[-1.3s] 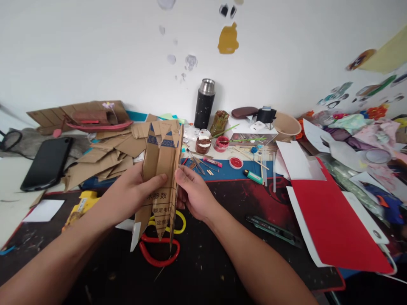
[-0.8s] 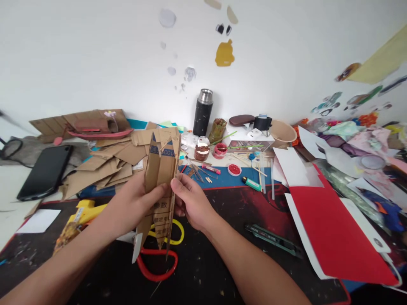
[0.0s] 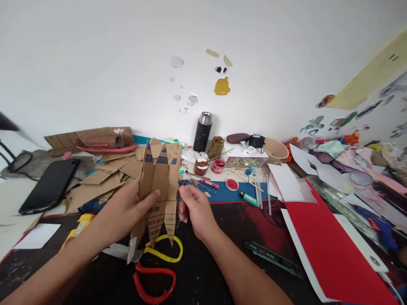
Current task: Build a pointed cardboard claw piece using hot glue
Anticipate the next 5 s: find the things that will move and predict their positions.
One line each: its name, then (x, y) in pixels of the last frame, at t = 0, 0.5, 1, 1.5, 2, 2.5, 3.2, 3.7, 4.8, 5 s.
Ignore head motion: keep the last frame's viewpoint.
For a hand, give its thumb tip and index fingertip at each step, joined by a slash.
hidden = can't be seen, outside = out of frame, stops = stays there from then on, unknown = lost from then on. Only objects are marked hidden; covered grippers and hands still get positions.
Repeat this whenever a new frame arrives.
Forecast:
pointed cardboard claw piece: (158, 195) (160, 202) (161, 207) (162, 209) (161, 206) (160, 211) (161, 207) (162, 211) (161, 212) (165, 212)
left hand: (166, 189)/(164, 187) (168, 198)/(166, 198) (165, 203)/(163, 200) (169, 206)/(166, 205) (169, 202)/(167, 196) (169, 203)/(167, 199) (169, 202)/(167, 199) (171, 204)/(167, 206) (168, 206)/(168, 204) unknown
right hand: (179, 184)/(180, 199) (167, 196)/(176, 203) (165, 201)/(170, 206) (164, 204)/(167, 205) (167, 199)/(169, 200) (168, 199)/(167, 199) (170, 196)/(168, 197) (171, 199)/(169, 198) stops

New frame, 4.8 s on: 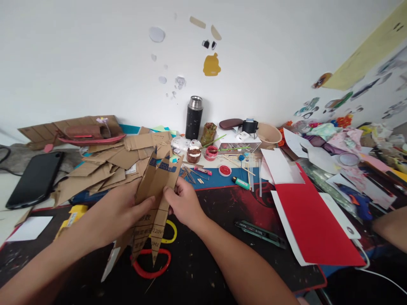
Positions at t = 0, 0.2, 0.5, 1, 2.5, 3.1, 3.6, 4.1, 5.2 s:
pointed cardboard claw piece: (153, 199) (157, 200) (160, 193) (167, 177) (159, 189) (154, 193) (156, 193) (156, 193) (149, 195)
right hand: (160, 188)/(160, 186) (163, 188)/(162, 186) (174, 174)/(176, 178) (186, 164)/(189, 173) (158, 184)/(159, 180) (155, 190)/(151, 186) (157, 187)/(153, 182) (156, 188)/(152, 184) (149, 196)/(149, 196)

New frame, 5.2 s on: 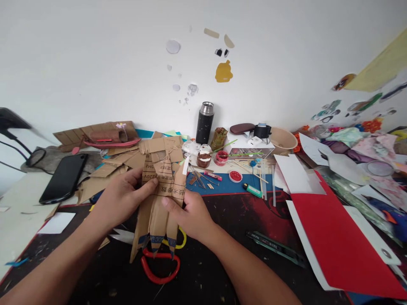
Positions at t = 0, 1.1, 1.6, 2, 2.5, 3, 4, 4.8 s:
pointed cardboard claw piece: (161, 198) (171, 193) (178, 187) (178, 187) (180, 187) (182, 182) (172, 185) (168, 190)
left hand: (161, 181)/(159, 183) (167, 178)/(163, 181) (166, 204)/(164, 201) unknown
right hand: (161, 200)/(160, 199) (172, 187)/(170, 186) (180, 181)/(177, 180) (179, 181)/(177, 181) (181, 179)/(178, 179) (181, 180)/(180, 178) (168, 191)/(165, 187) (164, 195)/(159, 191)

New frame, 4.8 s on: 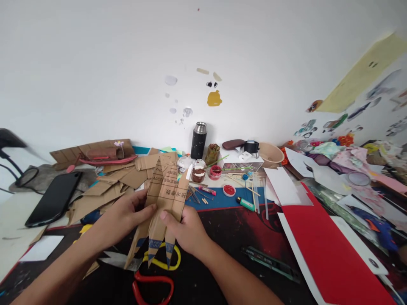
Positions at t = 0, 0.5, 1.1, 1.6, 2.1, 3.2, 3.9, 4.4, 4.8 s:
left hand: (164, 207)/(164, 204) (163, 205)/(161, 201) (166, 204)/(166, 199) (168, 209)/(170, 202) (167, 206)/(163, 209) (166, 206)/(169, 199) (168, 212)/(172, 198) (167, 206)/(164, 208) (166, 207)/(167, 204)
right hand: (159, 212)/(154, 208) (158, 214)/(155, 209) (161, 209)/(157, 206) (165, 205)/(161, 203) (164, 205)/(161, 204) (161, 210)/(157, 207) (165, 204)/(163, 206) (160, 209)/(157, 206) (161, 208)/(156, 206)

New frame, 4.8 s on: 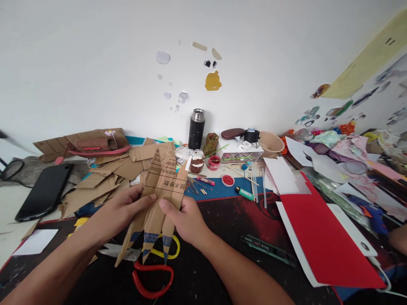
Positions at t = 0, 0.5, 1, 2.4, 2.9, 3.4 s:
pointed cardboard claw piece: (160, 197) (165, 197) (161, 199) (168, 193) stops
left hand: (163, 199)/(165, 196) (166, 201)/(171, 186) (165, 190)/(158, 202) (166, 205)/(174, 187) (162, 197)/(161, 202) (159, 198)/(152, 205)
right hand: (158, 201)/(153, 198) (164, 194)/(160, 195) (159, 200)/(154, 200) (165, 195)/(163, 192) (163, 197)/(162, 193) (161, 201)/(158, 199)

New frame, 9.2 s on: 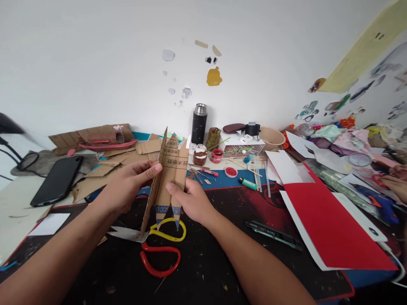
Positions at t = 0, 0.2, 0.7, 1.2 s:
left hand: (167, 167)/(164, 171) (162, 161)/(163, 167) (165, 166)/(163, 170) (174, 181)/(168, 176)

